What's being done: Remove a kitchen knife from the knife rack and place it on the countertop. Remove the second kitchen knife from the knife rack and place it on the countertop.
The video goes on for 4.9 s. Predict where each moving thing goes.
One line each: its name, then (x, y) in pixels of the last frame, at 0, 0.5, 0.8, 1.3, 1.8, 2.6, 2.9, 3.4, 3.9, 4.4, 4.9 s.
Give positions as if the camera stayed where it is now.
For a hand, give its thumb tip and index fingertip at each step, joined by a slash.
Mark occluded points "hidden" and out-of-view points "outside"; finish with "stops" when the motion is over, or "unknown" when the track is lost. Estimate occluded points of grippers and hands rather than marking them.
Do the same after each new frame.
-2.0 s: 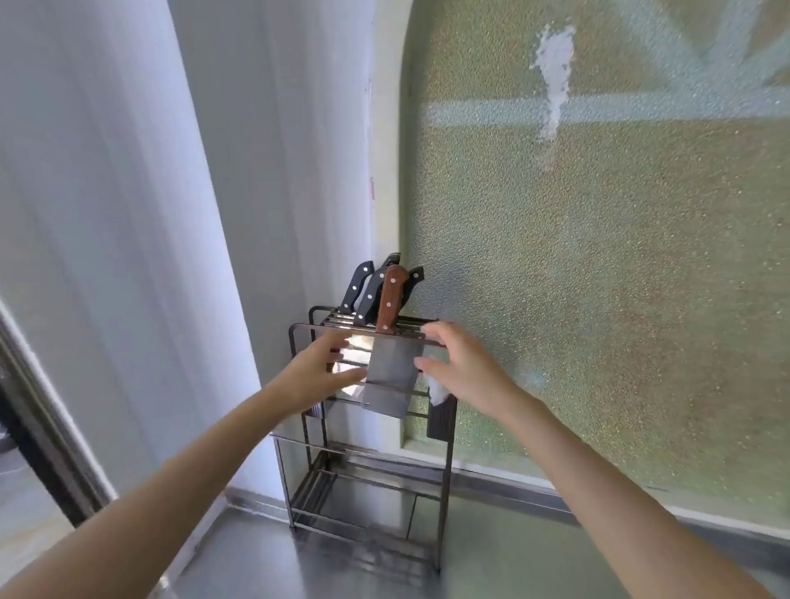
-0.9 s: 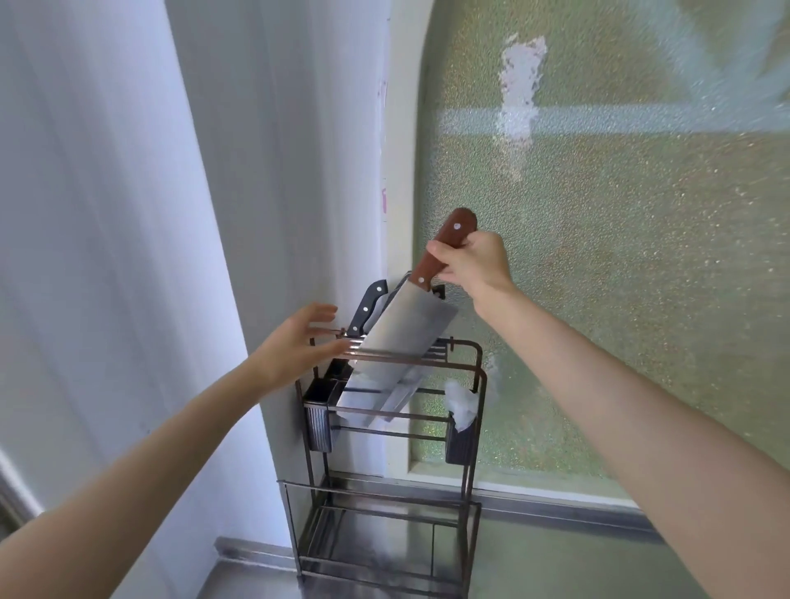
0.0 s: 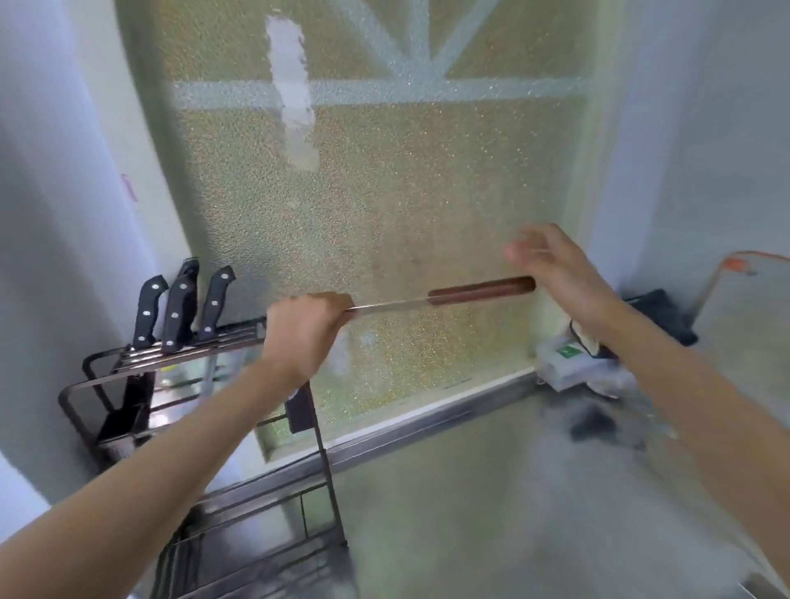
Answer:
cleaver with brown wooden handle: (410, 303) (571, 389) (638, 460) (658, 508) stops
black-handled cleaver with curved tip: (172, 346) (172, 346) (172, 346) (172, 346) (172, 346) (172, 346) (172, 346) (172, 346) (174, 347) (180, 266) (297, 281)
left hand: (351, 310)/(341, 317) (534, 384)/(532, 376) (577, 463)/(567, 442) (615, 577)/(590, 511) (615, 577)/(589, 512) (496, 453)/(471, 421) (315, 409)/(292, 373) (147, 405)/(123, 359) (122, 414)/(122, 363) (108, 333)/(121, 340) (258, 267)/(257, 276)
right hand: (501, 246)/(506, 233) (608, 421)/(611, 422) (663, 494)/(669, 499) (680, 548)/(691, 549) (670, 567)/(683, 558) (512, 438)/(513, 412) (359, 388)/(356, 358) (186, 300)/(159, 259) (179, 294)/(170, 276) (205, 203)/(200, 179) (388, 287)/(377, 272)

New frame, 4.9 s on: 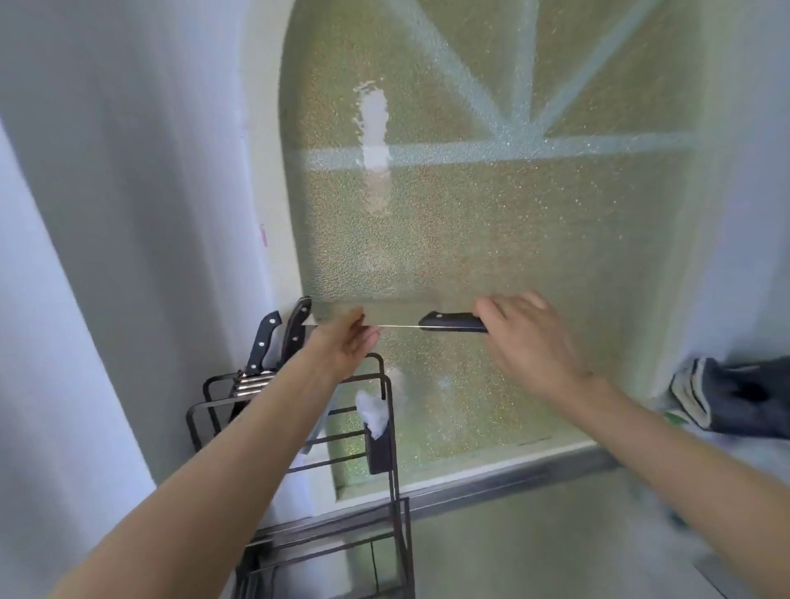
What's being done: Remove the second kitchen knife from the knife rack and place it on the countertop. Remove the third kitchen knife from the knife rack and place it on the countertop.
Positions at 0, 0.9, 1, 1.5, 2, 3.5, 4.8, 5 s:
black-handled cleaver with curved tip: (401, 325) (724, 594) outside outside outside hidden hidden hidden
black-handled cleaver with yellow sticker: (312, 368) (312, 368) (312, 368) (312, 368) (312, 368) (312, 368) (380, 290) (436, 327)
left hand: (366, 309)/(367, 318) (696, 564)/(632, 519) (711, 588)/(648, 536) outside/(672, 580) outside/(674, 583) (257, 393)/(246, 366) (319, 302)/(336, 327) (396, 322)/(404, 326)
right hand: (493, 337)/(486, 323) outside outside outside outside (324, 338)/(347, 305) (445, 249)/(445, 241) (517, 324)/(515, 310)

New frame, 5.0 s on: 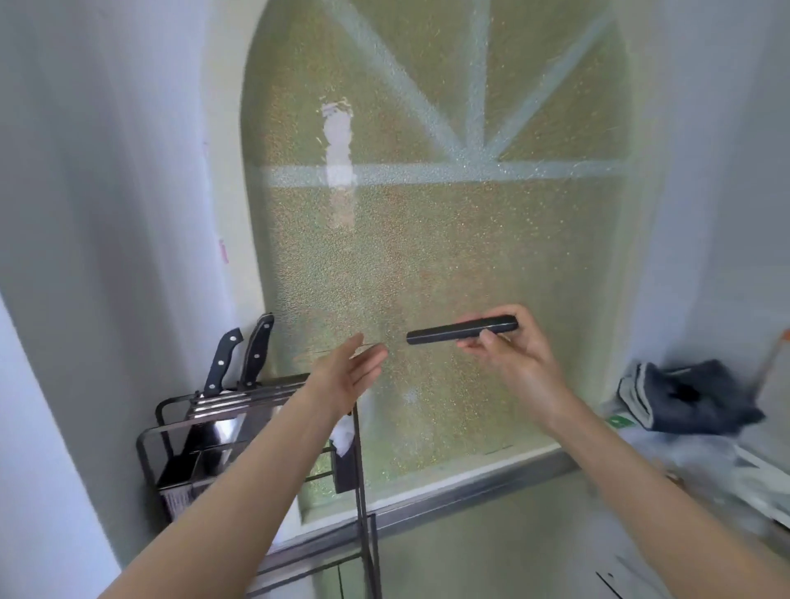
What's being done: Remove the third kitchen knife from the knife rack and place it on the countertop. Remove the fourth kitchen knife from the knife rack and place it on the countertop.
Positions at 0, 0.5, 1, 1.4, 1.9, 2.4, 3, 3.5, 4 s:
black-handled cleaver with yellow sticker: (401, 341) (555, 533) outside outside stops
narrow black-handled cleaver: (247, 385) (247, 385) (247, 385) (247, 385) (247, 385) (247, 385) (247, 385) (249, 384) (261, 367)
left hand: (362, 337)/(371, 341) (523, 505)/(512, 484) outside outside outside (475, 563)/(445, 520) (267, 444)/(247, 403) (224, 446)/(207, 400) (221, 447)/(208, 401)
right hand: (476, 337)/(474, 323) (582, 592)/(584, 567) outside outside outside (513, 550)/(515, 520) (311, 409)/(312, 381) (247, 337)/(252, 323) (265, 310)/(261, 301)

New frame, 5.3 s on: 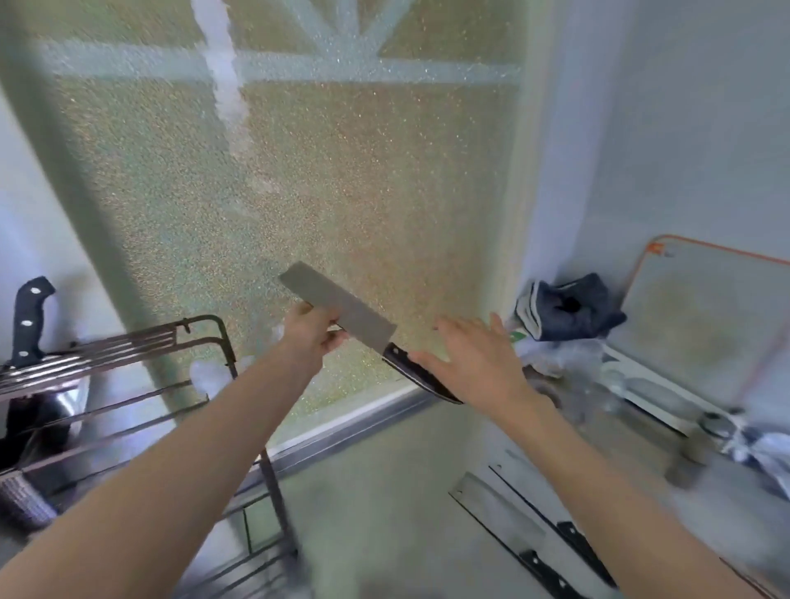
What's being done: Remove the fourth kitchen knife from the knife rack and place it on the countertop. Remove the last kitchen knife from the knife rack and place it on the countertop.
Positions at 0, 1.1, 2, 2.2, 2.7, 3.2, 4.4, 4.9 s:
narrow black-handled cleaver: (369, 331) (473, 565) (467, 566) stops
wide black-handled kitchen knife: (26, 364) (26, 364) (26, 364) (26, 364) (26, 364) (32, 361) (247, 338) (387, 531)
left hand: (338, 315)/(338, 305) outside/(424, 554) (392, 518)/(369, 476) (317, 449)/(294, 410) (59, 347)/(14, 305) (32, 397)/(13, 368) (204, 342)/(204, 339) (360, 523)/(353, 514)
right hand: (412, 348)/(437, 330) outside/(503, 592) (432, 501)/(439, 477) (355, 429)/(358, 403) (99, 325)/(94, 285) (38, 307)/(30, 295) (318, 397)/(304, 376) outside/(426, 573)

